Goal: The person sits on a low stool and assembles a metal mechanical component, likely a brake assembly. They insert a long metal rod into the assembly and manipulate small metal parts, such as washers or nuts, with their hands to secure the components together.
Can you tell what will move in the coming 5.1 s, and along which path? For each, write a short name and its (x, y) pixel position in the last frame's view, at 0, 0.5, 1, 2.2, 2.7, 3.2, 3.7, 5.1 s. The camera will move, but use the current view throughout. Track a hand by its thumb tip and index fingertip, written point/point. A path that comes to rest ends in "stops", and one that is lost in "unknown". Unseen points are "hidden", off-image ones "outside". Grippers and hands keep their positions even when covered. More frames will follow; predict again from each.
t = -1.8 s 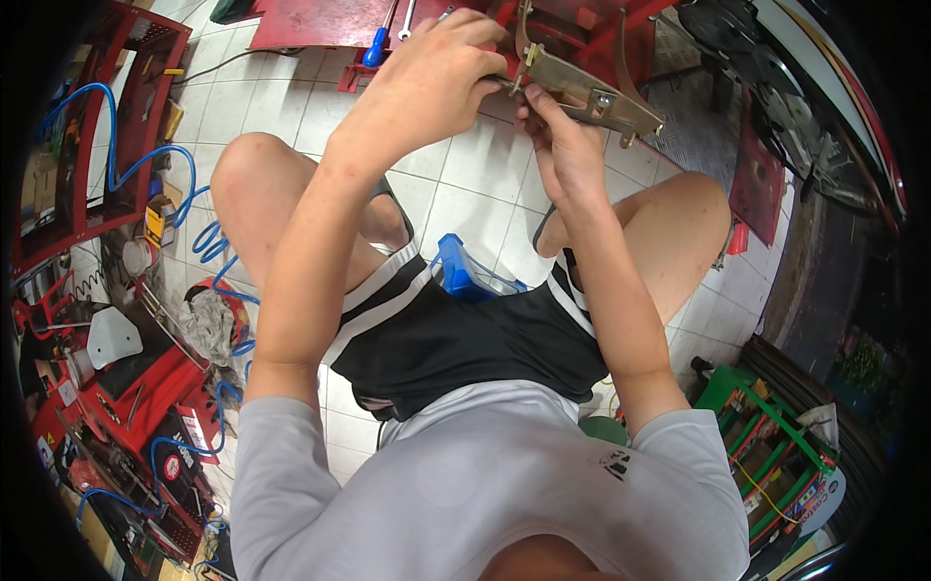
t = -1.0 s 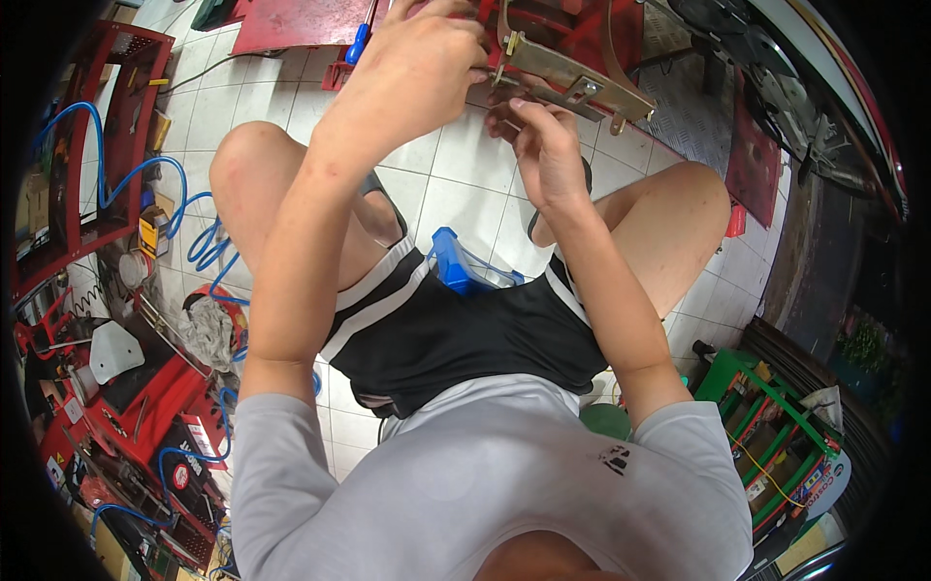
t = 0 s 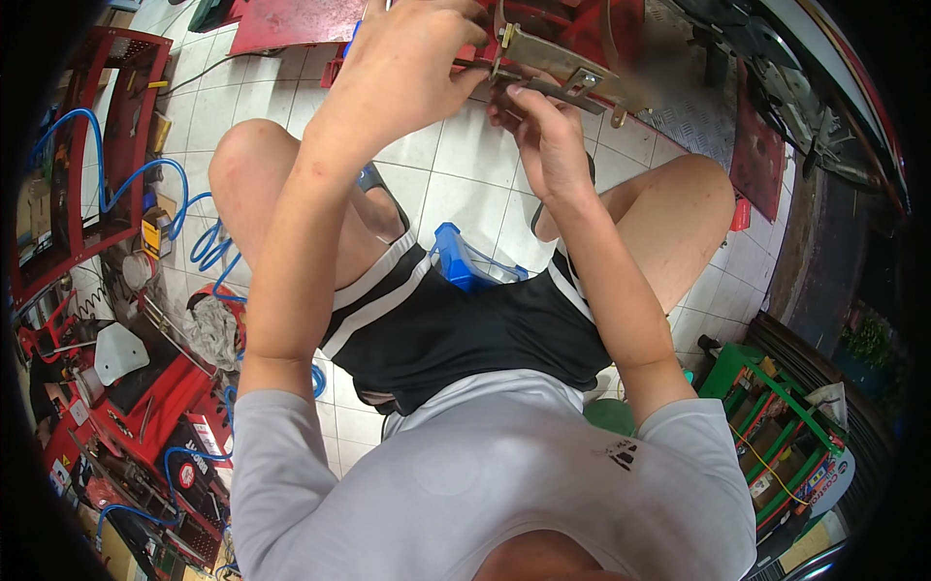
left hand: (476, 62)/(493, 46) (474, 62)/(495, 44) (483, 67)/(492, 45) outside/(431, 1) (405, 0)/(433, 1) outside outside/(440, 2) (405, 6)/(440, 11)
right hand: (514, 90)/(505, 68) (511, 88)/(500, 72) (510, 73)/(499, 68) (497, 74)/(496, 67) (495, 74)/(492, 68) (494, 72)/(492, 67) (493, 73)/(488, 69) (490, 79)/(487, 73)

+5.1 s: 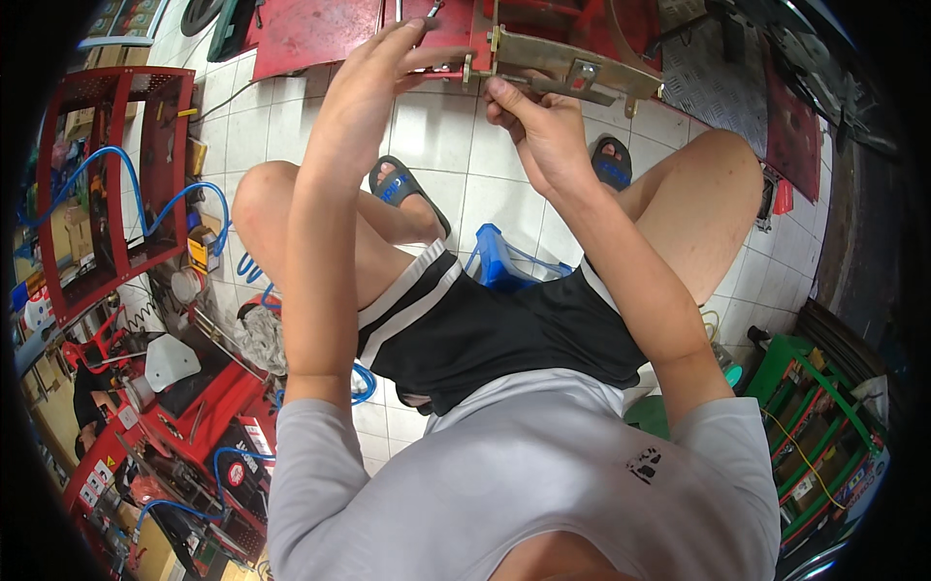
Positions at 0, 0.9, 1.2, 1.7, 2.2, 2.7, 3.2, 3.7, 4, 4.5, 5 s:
threaded metal rod with disc: (479, 73) (480, 74) (483, 75) (485, 75) (487, 77) (489, 77) (492, 75) (493, 76) (496, 78) (502, 85) (508, 91)
left hand: (396, 24)/(435, 22) (398, 20)/(442, 19) (397, 20)/(440, 21) (388, 15)/(436, 15) (402, 22)/(439, 25) (399, 26)/(434, 25) (407, 27)/(449, 31) (454, 41)/(471, 53) (490, 69)/(489, 65) (492, 73)/(487, 73) (468, 75)/(493, 90)

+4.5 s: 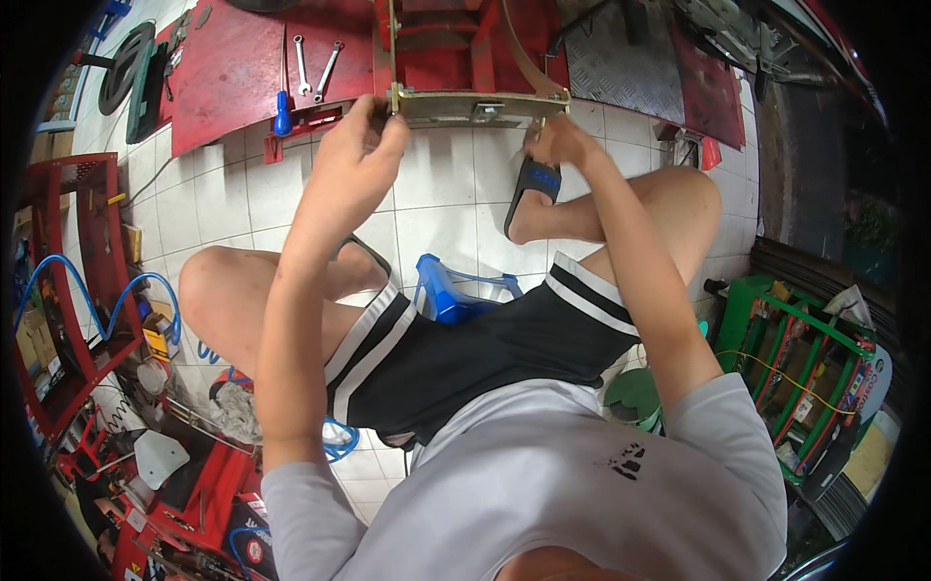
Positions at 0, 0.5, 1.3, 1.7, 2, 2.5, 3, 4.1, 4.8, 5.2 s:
brass-colored pivoting metal bracket: (482, 107) (474, 112) (471, 91) (466, 86) (458, 89) (445, 87) (439, 85) (452, 86) (458, 86) (460, 86)
left hand: (395, 122)/(391, 121) (371, 133)/(400, 139) (488, 151)/(499, 150) (529, 136)/(534, 131) (527, 150)/(525, 137) (522, 149)/(513, 136) (515, 148)/(509, 133) (552, 140)/(559, 130) stops
right hand: (531, 147)/(526, 140) (541, 65)/(547, 48) (587, 75)/(590, 78) (585, 141)/(589, 145) (574, 163)/(583, 133) (575, 157)/(581, 119) (580, 140)/(570, 125) (598, 141)/(584, 116) (580, 144)/(574, 135) (584, 140)/(577, 132)

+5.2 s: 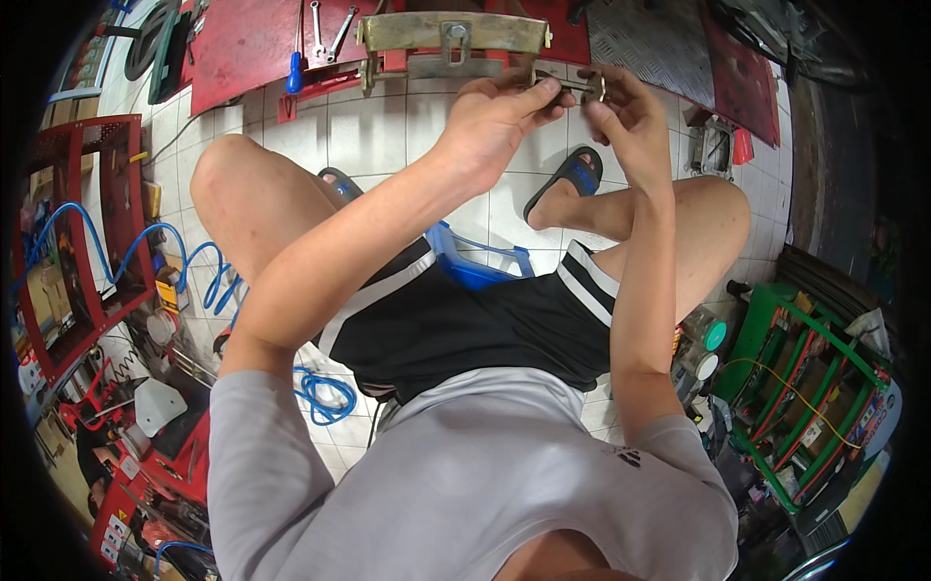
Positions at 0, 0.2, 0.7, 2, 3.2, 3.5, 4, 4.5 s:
threaded metal rod with disc: (579, 86) (580, 85) (579, 85) (566, 82) (563, 83) stops
left hand: (549, 83)/(561, 77) (553, 88)/(559, 85) (551, 101)/(554, 87) (525, 109)/(549, 89) (519, 101)/(536, 83) (515, 84)/(521, 69) (518, 78)/(525, 74) (513, 78)/(516, 72)
right hand: (590, 91)/(585, 85) (594, 86)/(585, 89) (599, 86)/(587, 100) (600, 75)/(579, 100) (587, 81)/(580, 87) (578, 89)/(578, 90) (587, 81)/(573, 74) (582, 83)/(573, 72)

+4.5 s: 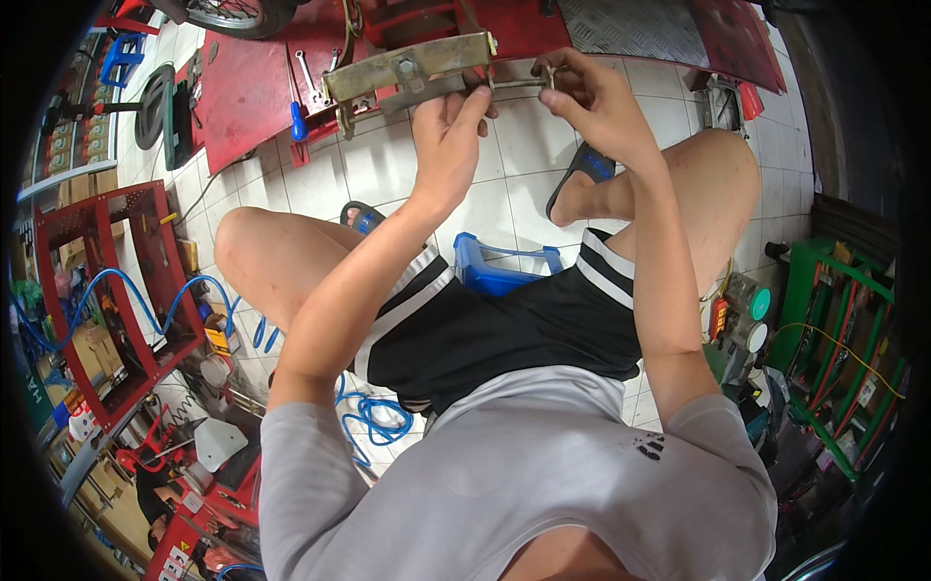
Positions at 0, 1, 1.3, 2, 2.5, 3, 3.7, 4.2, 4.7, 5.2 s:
left hand: (483, 89)/(486, 82) (479, 88)/(485, 87) (484, 94)/(485, 85) (478, 94)/(480, 85) (477, 95)/(479, 86) (476, 97)/(479, 86) (477, 95)/(478, 89) (473, 89)/(477, 94) (471, 88)/(476, 98) (469, 86)/(473, 105)
right hand: (549, 77)/(542, 67) (589, 49)/(539, 81) (602, 47)/(540, 79) (591, 46)/(545, 103) (593, 51)/(554, 106) (579, 53)/(538, 100) (579, 63)/(539, 111) (571, 61)/(548, 101) (568, 63)/(531, 108) (574, 57)/(541, 104)

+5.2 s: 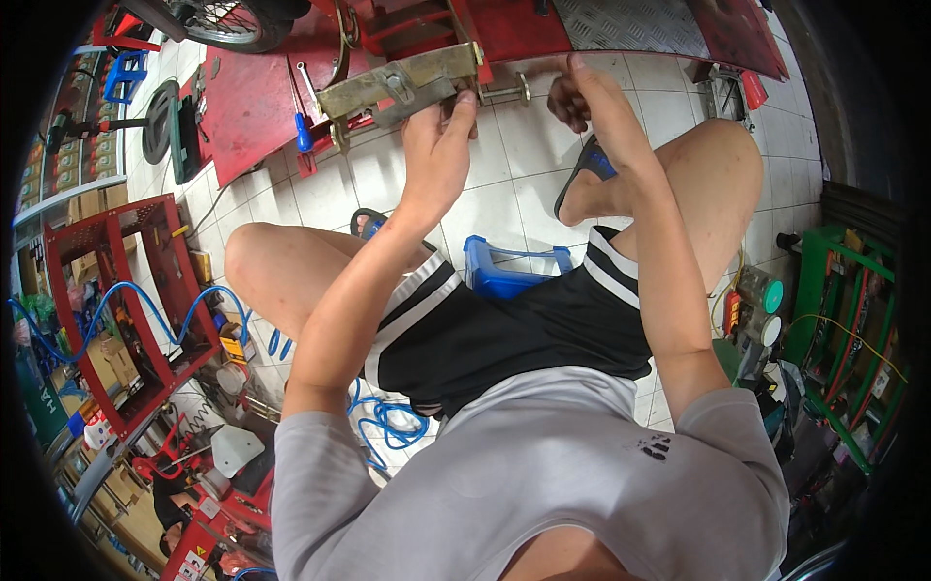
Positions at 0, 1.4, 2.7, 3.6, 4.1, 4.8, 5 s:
right hand: (565, 56)/(538, 105) (541, 75)/(528, 109) (550, 68)/(527, 91) (541, 77)/(520, 98) stops

